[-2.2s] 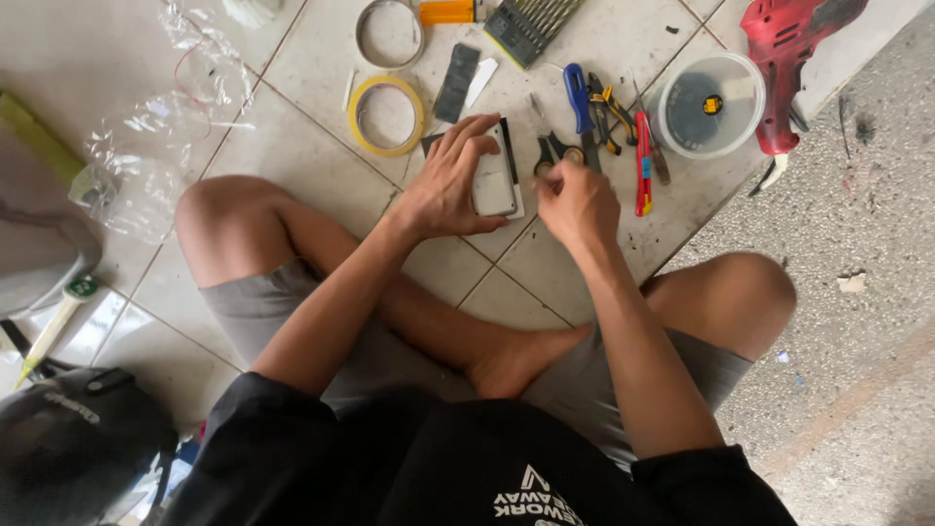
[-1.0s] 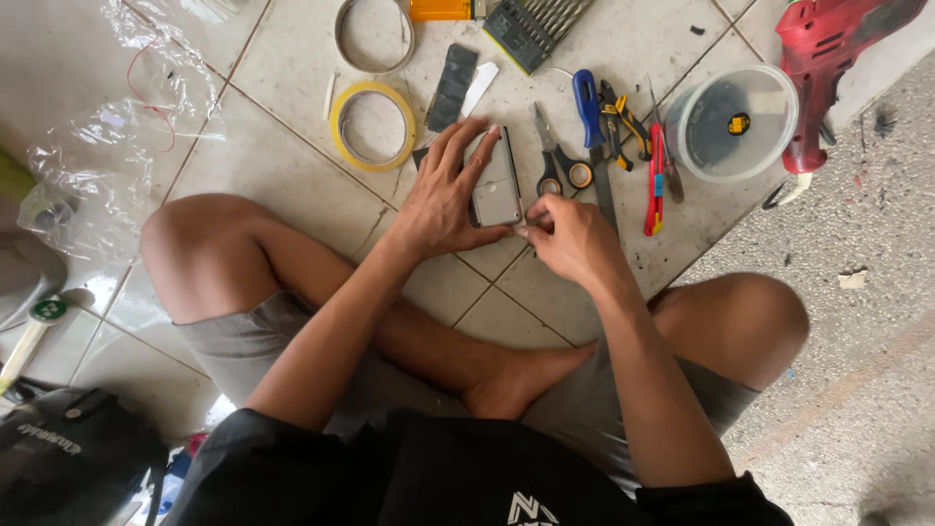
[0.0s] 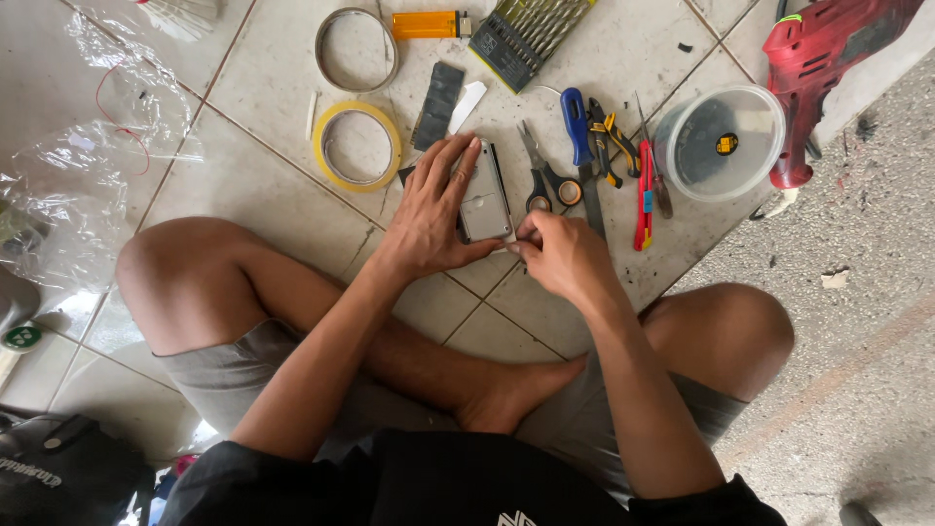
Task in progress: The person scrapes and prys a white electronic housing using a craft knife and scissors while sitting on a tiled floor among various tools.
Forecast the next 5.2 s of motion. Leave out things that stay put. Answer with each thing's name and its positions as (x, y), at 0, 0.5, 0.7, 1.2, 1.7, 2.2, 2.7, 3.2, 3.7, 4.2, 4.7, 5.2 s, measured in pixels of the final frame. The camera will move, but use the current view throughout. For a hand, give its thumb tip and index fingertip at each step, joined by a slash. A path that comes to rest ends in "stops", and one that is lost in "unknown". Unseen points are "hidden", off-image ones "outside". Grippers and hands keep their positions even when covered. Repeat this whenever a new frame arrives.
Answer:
red craft knife: (644, 194) (644, 194) (644, 194) (644, 194) (644, 194) (645, 179) (647, 178) (645, 192) (646, 214) (600, 199) (517, 205) (514, 203)
right hand: (517, 249)/(519, 239) (523, 249)/(532, 242) (522, 244)/(533, 240) (521, 242)/(532, 242) (552, 225)/(564, 223) (639, 181)/(653, 148) (635, 175)/(643, 153) (635, 211)/(647, 200) (642, 225)/(662, 223) (593, 214)/(616, 179) (516, 221)/(510, 181) (511, 219)/(504, 176)

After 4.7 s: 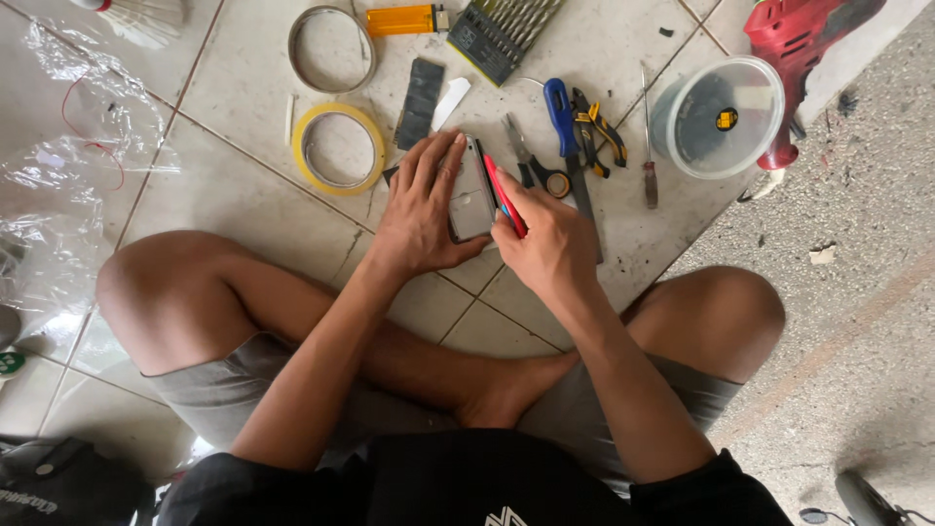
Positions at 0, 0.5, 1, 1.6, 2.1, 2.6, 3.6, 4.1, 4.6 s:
red craft knife: (504, 199) (498, 196) (495, 199) (498, 210) (504, 225) (509, 237) (522, 254) (496, 200) (497, 212)
right hand: (504, 215)/(496, 175) (499, 213)/(489, 170) (501, 218)/(490, 172) (507, 233)/(495, 186) (511, 251)/(499, 204) (515, 265)/(509, 221) (521, 270)/(516, 223) (497, 213)/(489, 170) (502, 230)/(494, 186)

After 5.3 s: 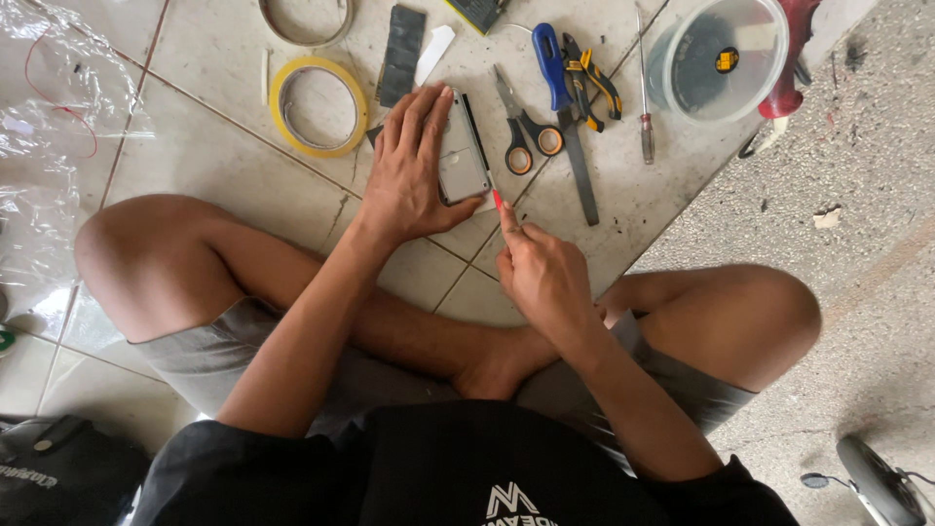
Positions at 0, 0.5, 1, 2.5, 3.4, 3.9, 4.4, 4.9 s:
black and white sheet: (473, 129) (473, 134) (425, 137) stops
red craft knife: (505, 218) (562, 187) (584, 172) (556, 181) (517, 203) (509, 200) stops
left hand: (484, 197)/(447, 94) (482, 208)/(447, 101) (478, 222)/(453, 114) (500, 218)/(448, 115) stops
right hand: (510, 253)/(505, 204) (552, 204)/(564, 160) (575, 190)/(588, 143) (549, 190)/(545, 147) (516, 216)/(498, 174) (509, 214)/(491, 171) (513, 220)/(494, 179) (518, 228)/(497, 187)

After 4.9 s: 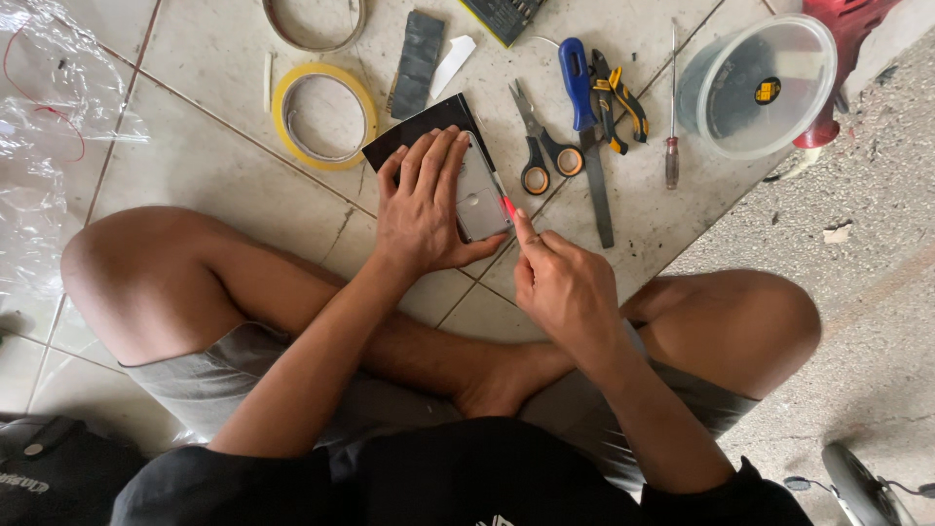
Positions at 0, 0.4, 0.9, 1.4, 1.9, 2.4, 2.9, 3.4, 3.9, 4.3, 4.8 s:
white-grey electronic housing: (476, 190) (476, 191) (477, 191) (476, 193) (474, 192) (474, 192) (477, 194) (475, 199) (469, 207) stops
red craft knife: (520, 229) (523, 236) (532, 252) (523, 226) (520, 219) (518, 222) (533, 251) (536, 206) (572, 142) stops
right hand: (531, 256)/(512, 212) (534, 267)/(516, 222) (541, 285)/(524, 238) (526, 244)/(510, 201) (523, 240)/(509, 195) (521, 245)/(506, 201) (538, 284)/(524, 239) (532, 227)/(534, 177) (508, 196)/(511, 174) (506, 180)/(503, 167) (514, 178)/(505, 170)

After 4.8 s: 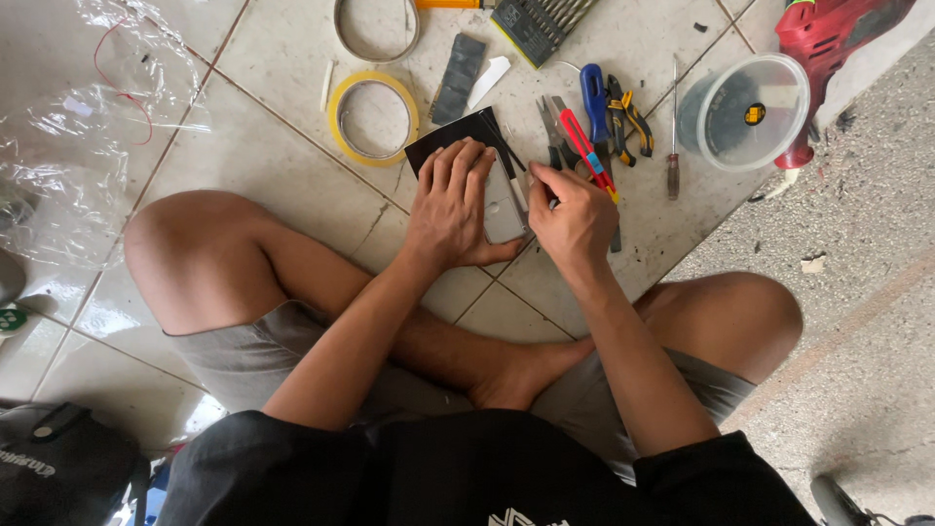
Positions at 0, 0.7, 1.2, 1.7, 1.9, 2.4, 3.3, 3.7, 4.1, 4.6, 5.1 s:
white-grey electronic housing: (497, 200) (492, 193) (502, 200) (488, 197) (484, 194) (473, 212) stops
black-handled scissors: (560, 149) (560, 149) (560, 149) (560, 149) (560, 149) (560, 149) (598, 193) (536, 235) (521, 232) stops
thin black and white strip: (511, 164) (544, 138) (544, 138) (544, 138) hidden hidden (459, 59) (483, 79) (508, 77) (518, 90) (514, 93)
left hand: (527, 238)/(490, 150) (523, 232)/(481, 136) (514, 258)/(489, 132) (537, 187)/(523, 188) (524, 190)/(521, 181) (503, 165)/(484, 167) (478, 186)/(467, 146) (490, 205)/(486, 167) (494, 212)/(494, 185) (494, 221)/(495, 194) (491, 222)/(495, 193)
right hand: (536, 178)/(529, 170) (620, 164)/(617, 146) unknown

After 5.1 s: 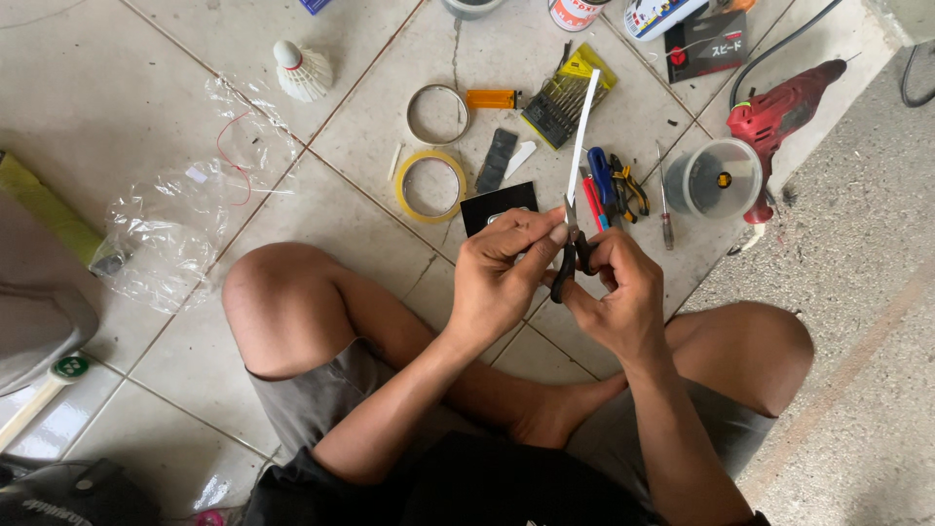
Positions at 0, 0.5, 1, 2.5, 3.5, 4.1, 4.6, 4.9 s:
white-grey electronic housing: (510, 247) (510, 247) (510, 247) (510, 247) (519, 248) (517, 235) (530, 237) (527, 238)
black and white sheet: (505, 228) (505, 228) (505, 228) (505, 228) (508, 227) (526, 227) (537, 231) (539, 234)
black-handled scissors: (570, 248) (567, 242) (638, 218) hidden (623, 234) hidden hidden hidden
thin black and white strip: (583, 142) (578, 141) (604, 165) (607, 185) hidden (579, 192) stops
left hand: (564, 231)/(566, 211) (559, 229)/(560, 208) (576, 240)/(575, 219) (573, 239)/(573, 229) (517, 303)/(502, 205) (520, 284)/(502, 194) (534, 288)/(514, 195) (526, 293)/(518, 197)
right hand: (557, 264)/(588, 274) (554, 259)/(581, 272) (590, 229)/(650, 194) (583, 225)/(588, 207) (565, 246)/(571, 228) (625, 222)/(632, 220) (599, 230)/(611, 210) (593, 227)/(602, 220)

